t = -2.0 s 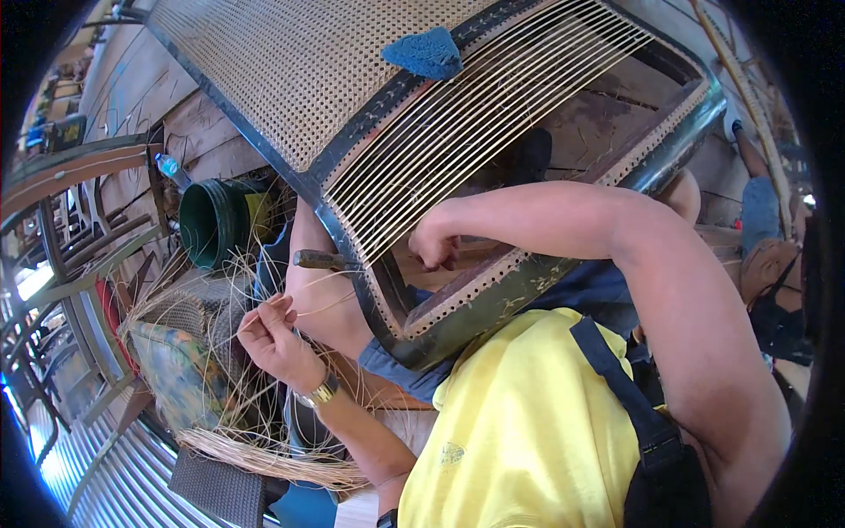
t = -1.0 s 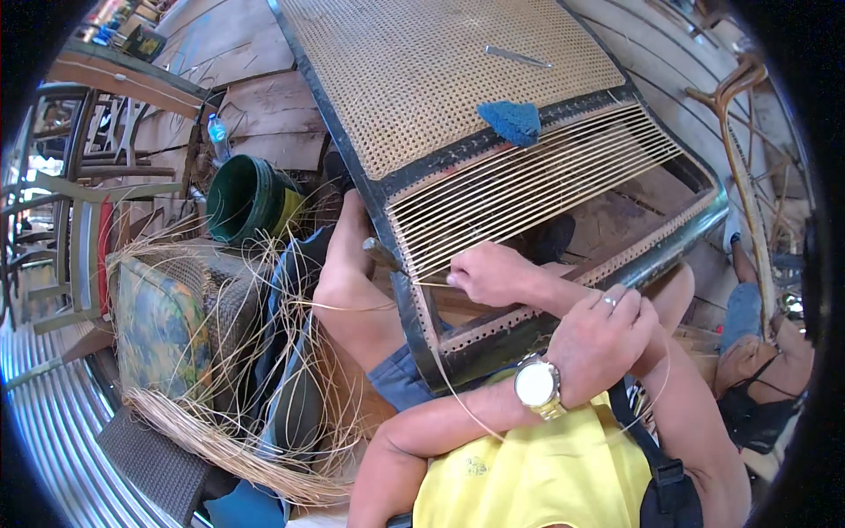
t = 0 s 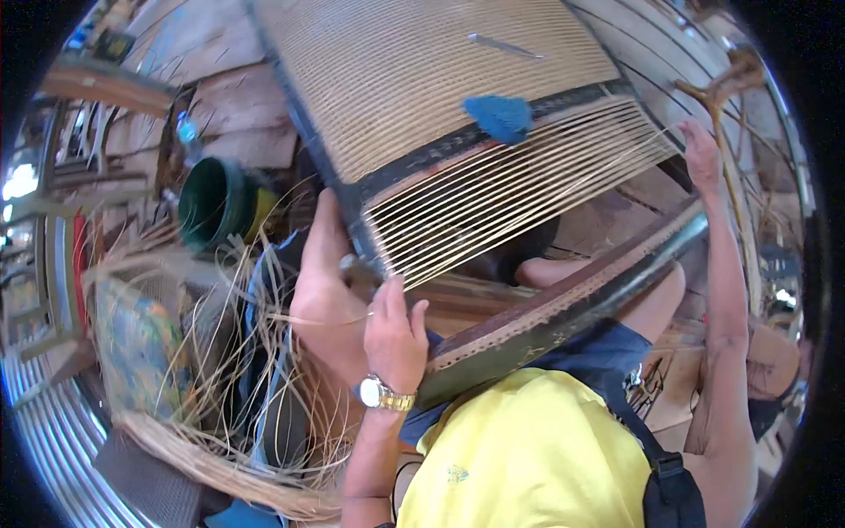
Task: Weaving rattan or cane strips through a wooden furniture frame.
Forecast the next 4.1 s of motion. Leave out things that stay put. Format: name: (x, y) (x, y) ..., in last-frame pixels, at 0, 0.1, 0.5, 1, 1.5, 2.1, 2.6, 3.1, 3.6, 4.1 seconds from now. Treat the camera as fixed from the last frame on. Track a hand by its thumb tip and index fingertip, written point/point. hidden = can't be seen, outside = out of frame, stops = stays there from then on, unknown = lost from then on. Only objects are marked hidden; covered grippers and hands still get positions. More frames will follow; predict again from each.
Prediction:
long thin cane strip: (541, 218) (565, 205) (661, 188) (651, 104) (639, 91) (619, 58) (617, 55) (622, 65) (617, 65) (609, 72)
left hand: (419, 302)/(402, 281) (430, 287)/(416, 266) (483, 228)/(477, 224) (561, 202)/(557, 205) (557, 197)/(553, 200) (554, 190)/(549, 194) (555, 189)/(549, 193) (555, 190)/(549, 193) (555, 193)/(549, 196) (560, 197)/(553, 200)
right hand: (681, 127)/(678, 120) (715, 136)/(712, 129) (766, 184)/(765, 175) (685, 124)/(684, 120) (690, 124)/(690, 121) (682, 125)/(683, 122) (683, 126)/(682, 122) (681, 125)/(681, 122) (676, 131)/(677, 130) (669, 144)/(670, 145)

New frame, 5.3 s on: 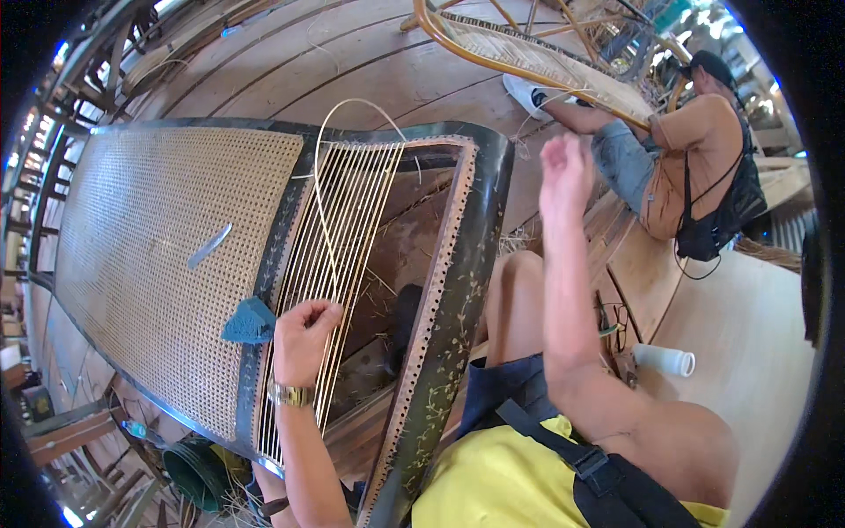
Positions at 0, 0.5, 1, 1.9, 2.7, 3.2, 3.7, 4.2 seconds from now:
long thin cane strip: (318, 152) (371, 122) (395, 160) (418, 177) (351, 289) (359, 312) (386, 246) (413, 182)
awl with dark handle: (275, 507) (275, 507) (275, 507) (275, 507) (275, 507) (275, 507) (270, 504) (138, 434)
left hand: (336, 307)/(336, 310) (370, 198)/(362, 202) (383, 173)/(371, 178) (393, 170)/(387, 173) (351, 339)/(346, 339) (317, 473)/(312, 470) (276, 500)/(270, 496) (133, 450)/(123, 426)
right hand: (562, 136)/(553, 134) (419, 181)/(406, 187) (396, 224)/(405, 205) (487, 226)/(480, 230) unknown

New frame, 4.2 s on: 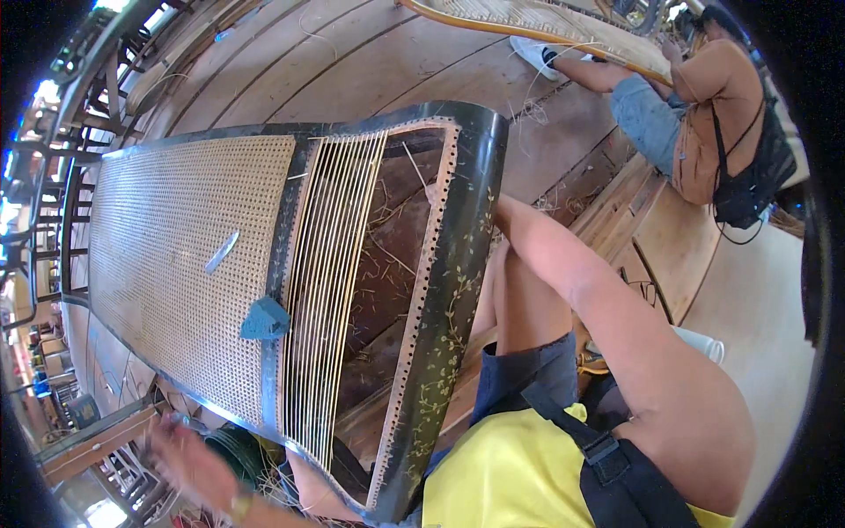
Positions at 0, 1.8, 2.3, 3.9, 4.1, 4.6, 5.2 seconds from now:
long thin cane strip: (413, 164) (427, 195) stops
awl with dark handle: (169, 425) (360, 96) (366, 105) (359, 97) stops
dark wooden caned furniture frame: (279, 275) (279, 275) (279, 275) (279, 275) (296, 284) (298, 297) (284, 307)
left hand: (165, 439)/(157, 420) (384, 99)/(371, 103) (389, 102)/(371, 96) (342, 430)/(331, 425) (348, 428)/(344, 426) (331, 415)/(329, 410) (331, 411)/(332, 410)
right hand: (460, 141)/(453, 153) (501, 63)/(514, 78) (291, 118)/(309, 111) (510, 201)/(514, 191) (479, 105)/(501, 78) (456, 67)/(476, 57) (454, 70)/(472, 63)

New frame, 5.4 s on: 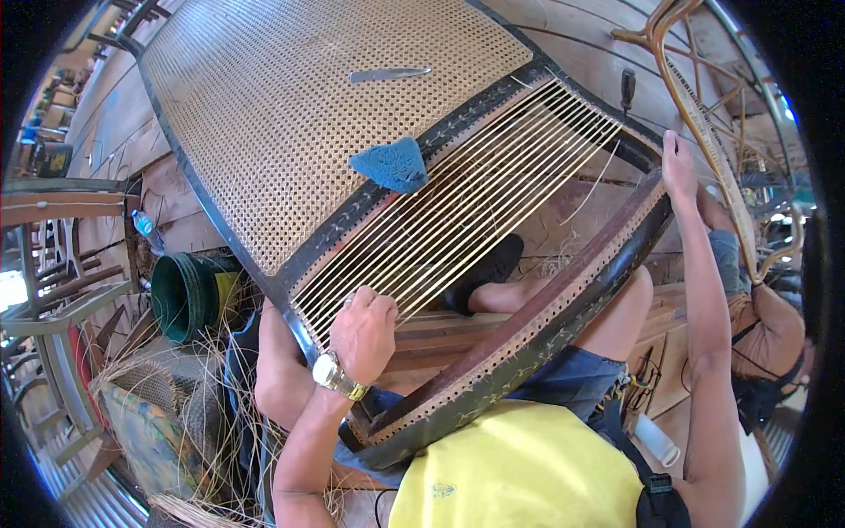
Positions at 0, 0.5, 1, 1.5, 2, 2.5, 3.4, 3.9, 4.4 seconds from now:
long thin cane strip: (594, 186) (594, 186) (594, 186) (594, 186) (594, 186) (623, 174) (600, 184) stops
dark wooden caned furniture frame: (405, 171) (407, 170) (407, 165) (440, 151) (482, 136) stops
left hand: (393, 310)/(391, 310) (388, 308)/(386, 304) (387, 299)/(386, 301) (388, 299)/(383, 294) (396, 358)/(387, 345) (427, 362)/(416, 353) (536, 269)/(535, 260) (577, 227)/(586, 213) (583, 205)/(584, 198)

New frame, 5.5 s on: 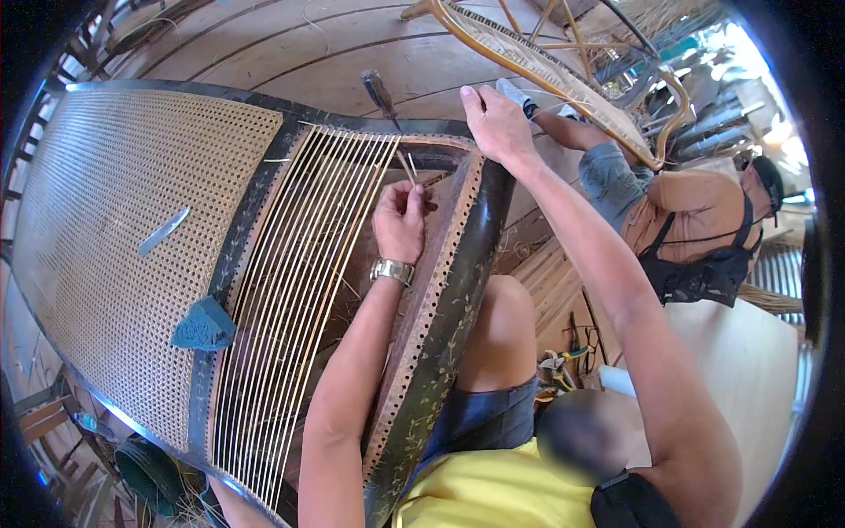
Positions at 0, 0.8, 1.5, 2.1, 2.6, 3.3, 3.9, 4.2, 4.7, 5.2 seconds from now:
long thin cane strip: (412, 174) (409, 177) (406, 190) (413, 183) (426, 173) (409, 198) (386, 192) (383, 185) stops
left hand: (420, 187)/(417, 188) (419, 190)/(415, 194) (433, 207)/(410, 195) (426, 202)/(426, 209) (434, 195)/(441, 188) (434, 224)/(433, 225) (403, 199)/(398, 201) (410, 185)/(403, 195) stops

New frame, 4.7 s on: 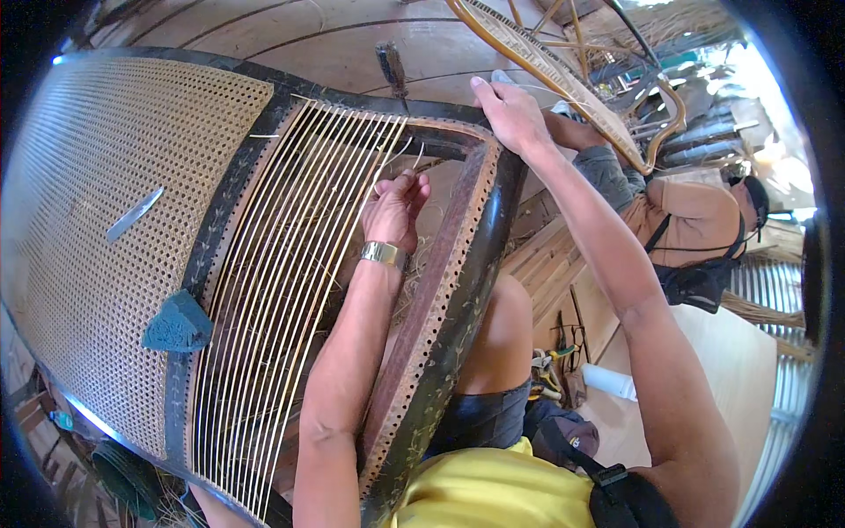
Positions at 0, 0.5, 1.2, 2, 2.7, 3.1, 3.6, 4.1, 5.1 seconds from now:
long thin cane strip: (384, 169) (385, 167) (391, 164) (395, 165) (387, 156) (421, 141) (404, 154) (424, 142) (414, 72)
left hand: (407, 171)/(396, 180) (409, 168)/(398, 177) (417, 162)/(415, 162) (418, 157)/(415, 157) (421, 145)/(420, 141) (425, 150)/(423, 144) (413, 165)/(415, 165) (419, 153)/(418, 150) (417, 187)/(419, 185)
right hand: (479, 79)/(485, 103) (477, 80)/(486, 104) (480, 79)/(485, 104) (479, 80)/(484, 102) (473, 81)/(481, 94) (418, 119)/(421, 110) outside (469, 70)/(476, 68) unknown

